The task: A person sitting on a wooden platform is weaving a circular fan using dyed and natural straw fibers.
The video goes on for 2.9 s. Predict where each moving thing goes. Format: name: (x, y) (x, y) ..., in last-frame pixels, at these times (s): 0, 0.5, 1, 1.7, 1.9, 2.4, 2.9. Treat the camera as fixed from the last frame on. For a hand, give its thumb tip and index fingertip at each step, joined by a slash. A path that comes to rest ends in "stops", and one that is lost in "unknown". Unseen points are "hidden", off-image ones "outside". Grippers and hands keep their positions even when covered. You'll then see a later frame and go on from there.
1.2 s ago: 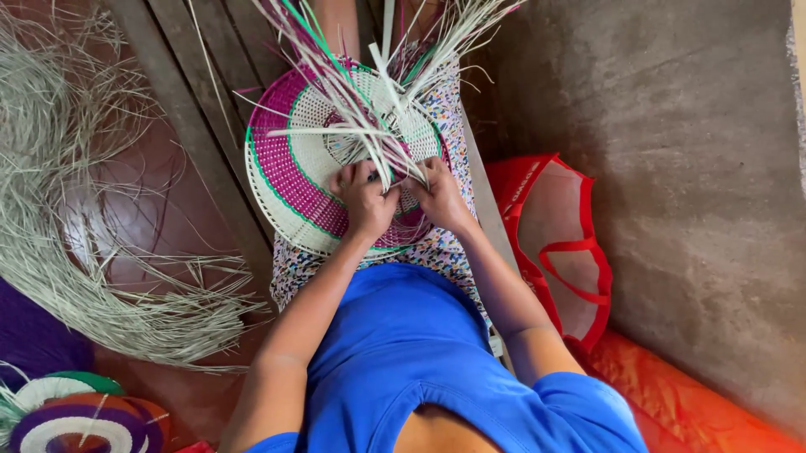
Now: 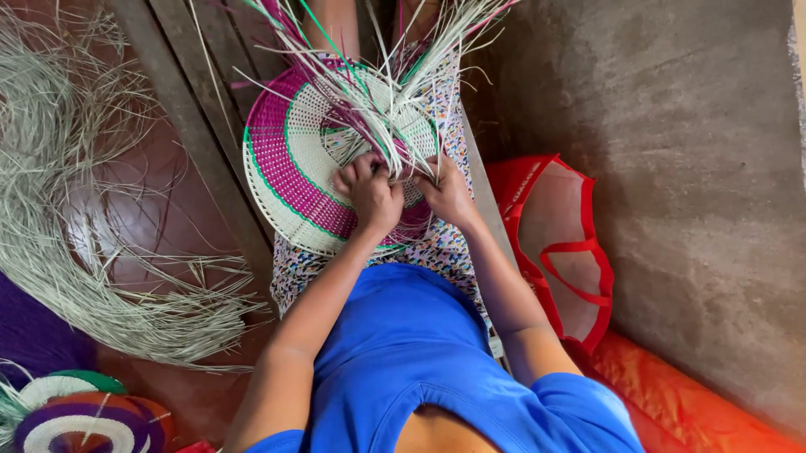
left hand: (398, 178)/(389, 176) (398, 174)/(389, 176) (411, 169)/(389, 171) (397, 180)/(393, 177) (414, 165)/(389, 173) (410, 170)/(389, 178) (403, 174)/(391, 185)
right hand: (414, 177)/(411, 174) (410, 176)/(407, 177) (415, 200)/(422, 191) (402, 195)/(408, 188) (419, 200)/(426, 192) (410, 173)/(417, 174) (409, 183)/(413, 179)

